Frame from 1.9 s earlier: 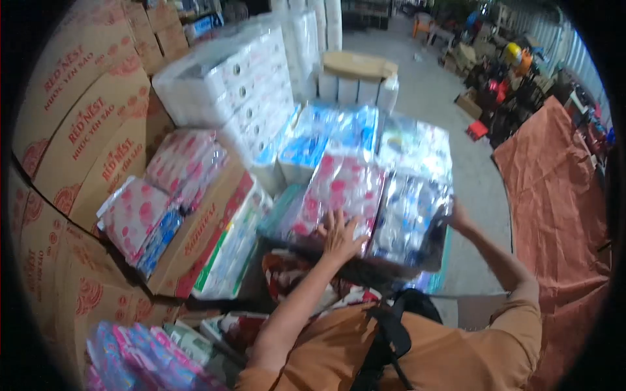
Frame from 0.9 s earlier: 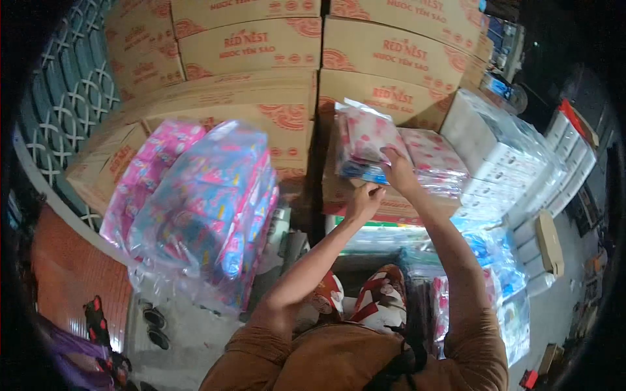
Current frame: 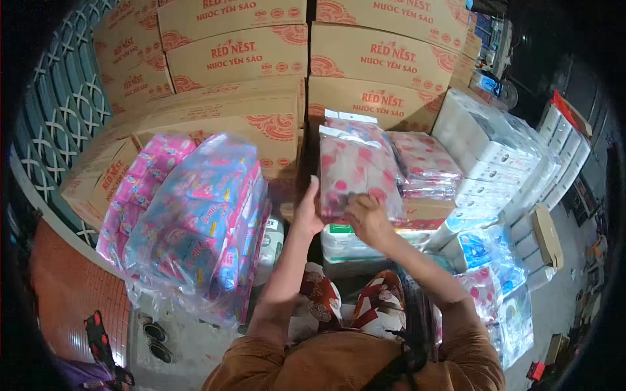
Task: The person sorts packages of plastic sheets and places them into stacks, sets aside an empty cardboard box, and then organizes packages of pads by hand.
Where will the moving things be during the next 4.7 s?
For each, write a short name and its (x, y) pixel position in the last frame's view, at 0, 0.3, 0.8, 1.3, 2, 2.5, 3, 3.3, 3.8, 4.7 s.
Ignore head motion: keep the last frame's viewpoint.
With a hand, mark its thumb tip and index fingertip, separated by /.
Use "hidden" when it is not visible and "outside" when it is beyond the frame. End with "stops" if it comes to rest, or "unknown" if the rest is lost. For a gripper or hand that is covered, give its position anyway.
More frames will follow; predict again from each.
pink-dotted plastic sheet package: (357, 171) (363, 212) (440, 267) (475, 304) (467, 299) (474, 298) stops
pink-dotted sheet package with blue label: hidden (360, 145) (360, 145) (360, 145) (360, 145) (360, 145) (361, 146) (361, 153) (356, 198) (491, 262)
left hand: (316, 180)/(337, 186) (334, 225)/(339, 218) (406, 262)/(404, 251) (456, 289)/(461, 266) (440, 305)/(456, 283) (399, 247)/(399, 234) (357, 221)/(353, 219) (332, 207)/(342, 210) (339, 217)/(342, 209) (446, 280)/(450, 268)
right hand: (351, 220)/(352, 208) (395, 221)/(404, 204) (472, 276)/(471, 275) (490, 326)/(494, 327) (465, 309)/(479, 291) (451, 248)/(455, 239) (354, 171)/(351, 159) (354, 182)/(351, 174) (382, 218)/(381, 209) (520, 270)/(514, 275)

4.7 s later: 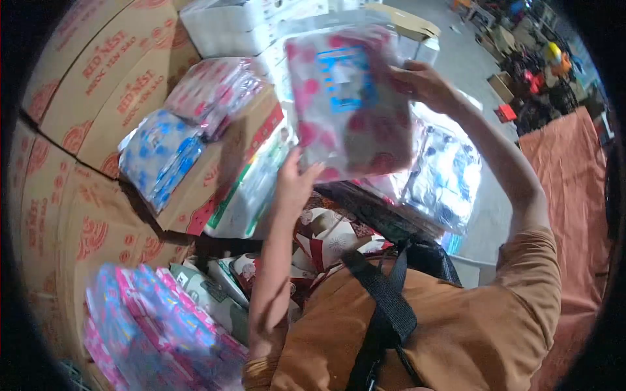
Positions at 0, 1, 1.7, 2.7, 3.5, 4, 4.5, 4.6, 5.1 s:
pink-dotted sheet package with blue label: (347, 101) (444, 178) (443, 183) stops
pink-dotted plastic sheet package: (207, 88) (207, 88) (200, 88) (209, 152) (372, 131) (381, 135) (373, 140) stops
left hand: (323, 165)/(315, 149) (405, 203)/(405, 193) (230, 148)/(229, 145) (214, 187)/(210, 180) (330, 145)/(321, 129) (349, 165)/(332, 142) (296, 150)/(277, 131) (263, 148)/(244, 130) (161, 193)/(154, 183)
right hand: (393, 73)/(394, 82) (458, 182)/(457, 165) (218, 112)/(200, 101) (244, 142)/(236, 125) (410, 135)/(415, 145) (388, 163)/(382, 129) (359, 172)/(343, 154) (331, 175)/(312, 157) (175, 162)/(157, 150)

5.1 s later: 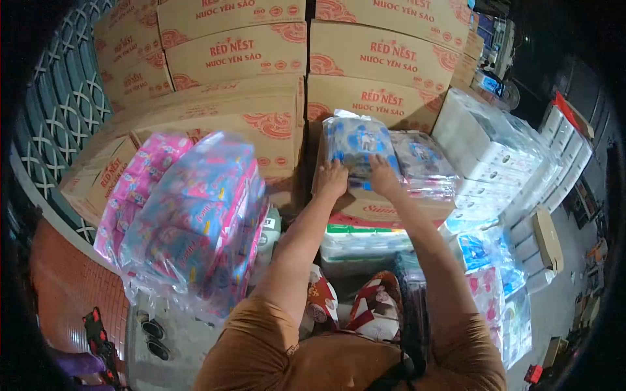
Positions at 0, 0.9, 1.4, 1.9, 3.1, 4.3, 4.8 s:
blue-dotted plastic sheet package: (359, 145) (356, 155) (357, 198) (358, 221) (484, 353) (497, 337) (497, 337)
blue-dotted plastic sheet package: hidden hidden (355, 143) (355, 143) (355, 143) (357, 152) (360, 184)
left hand: (344, 178)/(346, 167) (342, 205)/(332, 191) (336, 239)/(333, 235) (326, 258)/(325, 254) (446, 357)/(457, 344) (362, 217)/(360, 213) (332, 200)/(333, 195)
right hand: (373, 177)/(373, 156) (370, 197)/(371, 198) (379, 244)/(379, 239) (397, 228)/(391, 227) (485, 380)/(483, 386) (357, 181)/(351, 171) (352, 227)/(350, 216)

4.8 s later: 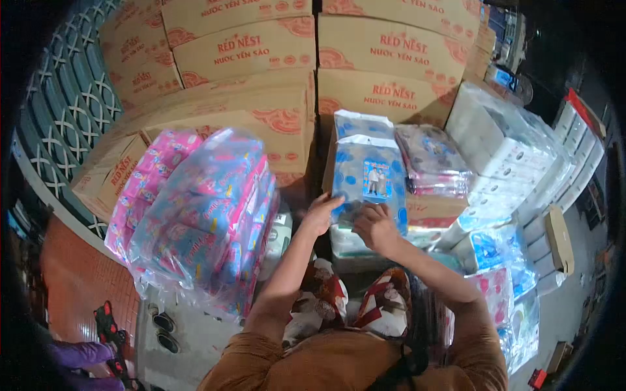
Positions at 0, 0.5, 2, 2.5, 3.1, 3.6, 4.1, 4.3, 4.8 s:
blue-dotted plastic sheet package: (370, 181) (372, 221) (441, 295) (441, 295) (441, 295) (441, 295) (441, 295) (441, 295) hidden
blue-dotted plastic sheet package: (364, 126) (364, 126) (364, 126) (340, 153) (336, 159) (345, 192) (434, 225) (471, 260) (492, 299)
left hand: (341, 196)/(343, 191) (330, 240)/(336, 226) (433, 254)/(430, 241) (361, 204)/(353, 196) (322, 178)/(331, 189) (337, 195)/(340, 188) (380, 224)/(386, 211) (437, 248)/(440, 233) (468, 284)/(473, 267)
right hand: (362, 225)/(359, 212) (405, 215)/(403, 210) (481, 269)/(489, 254) (361, 178)/(353, 166) (358, 186)/(356, 184) (394, 180)/(393, 174) (456, 230)/(459, 207) (496, 279)/(502, 260) (495, 323)/(509, 308)

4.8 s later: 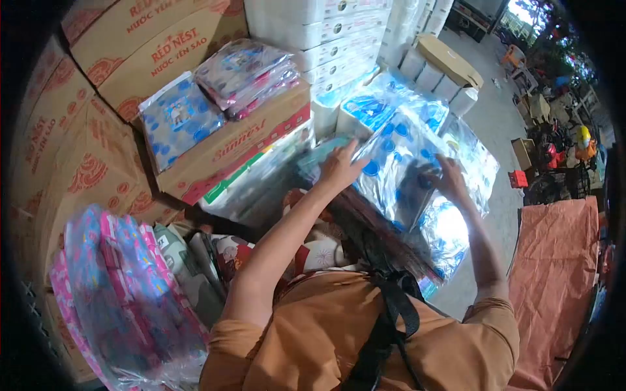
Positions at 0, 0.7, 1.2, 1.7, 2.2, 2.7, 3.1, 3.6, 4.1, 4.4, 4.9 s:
blue-dotted plastic sheet package: (179, 119) (179, 119) (167, 121) (163, 134) (214, 178) (331, 140) (469, 211) (460, 222) (456, 227) stops
left hand: (364, 163)/(356, 142) (289, 149)/(290, 146) (188, 161)/(193, 167) (141, 194)/(170, 180) (191, 210)/(189, 198) (283, 171)/(281, 159) (427, 223)/(423, 190) (427, 232)/(428, 210) (395, 201)/(394, 183) (321, 172)/(317, 157) (229, 139)/(225, 135)
right hand: (429, 177)/(434, 154) (352, 168)/(354, 155) (198, 145)/(180, 139) (187, 157)/(182, 156) (250, 141)/(251, 122) (377, 123)/(373, 118) (497, 208)/(493, 207) (476, 226)/(473, 225) (453, 209)/(461, 192) (359, 169)/(354, 152) (237, 105)/(230, 94)

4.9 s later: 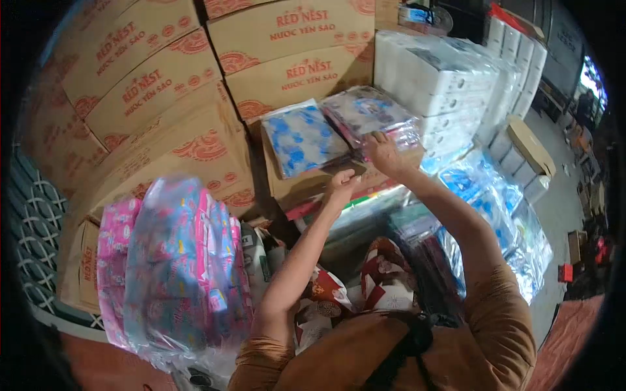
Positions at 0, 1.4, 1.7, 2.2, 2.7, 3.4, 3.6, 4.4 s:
navy-dotted plastic sheet package: (367, 114) (501, 214) (494, 240) (493, 238) (486, 225) stops
pink-dotted sheet package with blue label: hidden (367, 120) (367, 120) (367, 120) (367, 120) (364, 114) (368, 117) (495, 197)
left hand: (361, 177)/(354, 172) (463, 215)/(461, 204) (460, 236)/(457, 214) (459, 229)/(454, 219) (426, 198)/(418, 180) (356, 144)/(351, 144) (349, 138)/(347, 146) (487, 205)/(485, 192)
right hand: (370, 149)/(367, 137) (513, 224)/(509, 227) (500, 260)/(499, 267) (496, 257)/(503, 250) (468, 248)/(469, 230) (369, 143)/(368, 134) (371, 144)/(371, 140) (527, 211)/(525, 199)

